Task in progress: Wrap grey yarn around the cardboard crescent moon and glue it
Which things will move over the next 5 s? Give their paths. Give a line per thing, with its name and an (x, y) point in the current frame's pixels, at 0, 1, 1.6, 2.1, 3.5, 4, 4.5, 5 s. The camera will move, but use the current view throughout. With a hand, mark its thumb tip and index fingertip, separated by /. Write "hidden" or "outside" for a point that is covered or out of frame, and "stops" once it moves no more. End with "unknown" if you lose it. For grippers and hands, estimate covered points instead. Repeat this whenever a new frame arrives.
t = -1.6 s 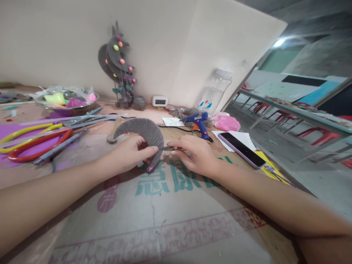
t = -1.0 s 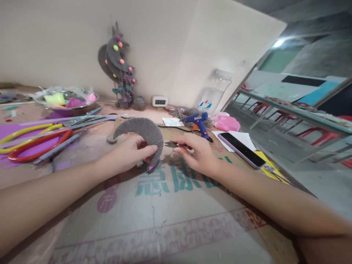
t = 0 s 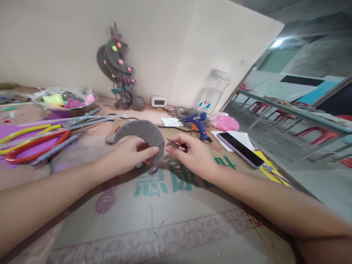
small metal thread snips: (175, 145) (172, 149) (178, 141) (170, 151) (171, 153) (170, 154) stops
right hand: (167, 148)/(169, 148) (162, 154)/(166, 159) (177, 147)/(174, 140) (174, 154)/(172, 150) (173, 157)/(171, 152) stops

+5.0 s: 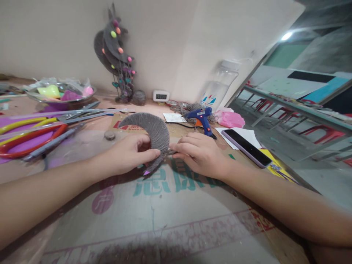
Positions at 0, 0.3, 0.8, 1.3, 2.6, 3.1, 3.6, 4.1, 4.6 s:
small metal thread snips: (172, 153) (172, 151) (174, 151) (173, 150) (175, 145) (175, 145) (175, 146) (175, 143) (179, 141)
right hand: (176, 155)/(172, 150) (177, 154)/(173, 151) (175, 155)/(171, 148) (176, 154)/(172, 148) (167, 150)/(168, 157) (167, 150)/(166, 156) (166, 149)/(169, 156) (169, 147)/(169, 156) (169, 145)/(173, 153)

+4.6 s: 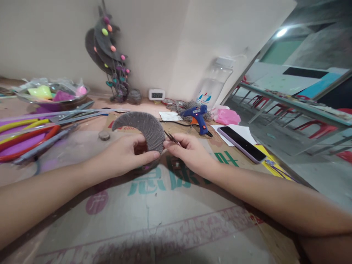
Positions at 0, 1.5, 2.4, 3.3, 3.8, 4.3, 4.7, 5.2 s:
small metal thread snips: (173, 139) (169, 145) (168, 147) stops
left hand: (160, 153)/(147, 158) (154, 141)/(139, 153) (155, 143)/(139, 154) stops
right hand: (163, 143)/(167, 151) (172, 147)/(170, 142) (171, 150)/(168, 144) (171, 152)/(167, 146) stops

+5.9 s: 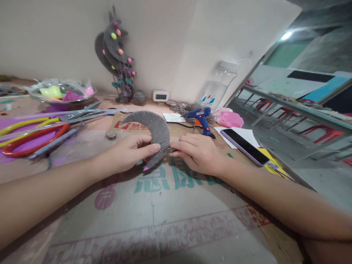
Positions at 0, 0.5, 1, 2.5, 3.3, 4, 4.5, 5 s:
small metal thread snips: (172, 150) (174, 148) (172, 150) (173, 140) (178, 140) (178, 137) (173, 143) (171, 144)
right hand: (174, 153)/(171, 147) (176, 153)/(171, 144) (174, 154)/(171, 147) (165, 146)/(163, 152) (165, 143)/(170, 154) (168, 139)/(169, 147) (174, 148)/(171, 142) (174, 148)/(170, 142)

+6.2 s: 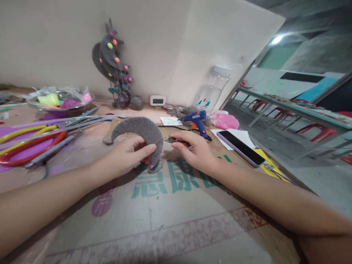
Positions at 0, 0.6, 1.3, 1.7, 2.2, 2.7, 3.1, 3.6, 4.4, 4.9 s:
grey yarn-wrapped crescent moon: (149, 129) (151, 130) (155, 123) (154, 126) (149, 131) stops
small metal thread snips: (173, 140) (173, 149) (172, 144) (172, 143) (170, 147) (165, 156) stops
right hand: (173, 144)/(169, 138) (160, 151)/(165, 157) (162, 149)/(164, 156) (164, 148)/(168, 155) (166, 150)/(165, 150) (169, 158)/(166, 154) (168, 160)/(166, 155) (167, 160)/(168, 156) stops

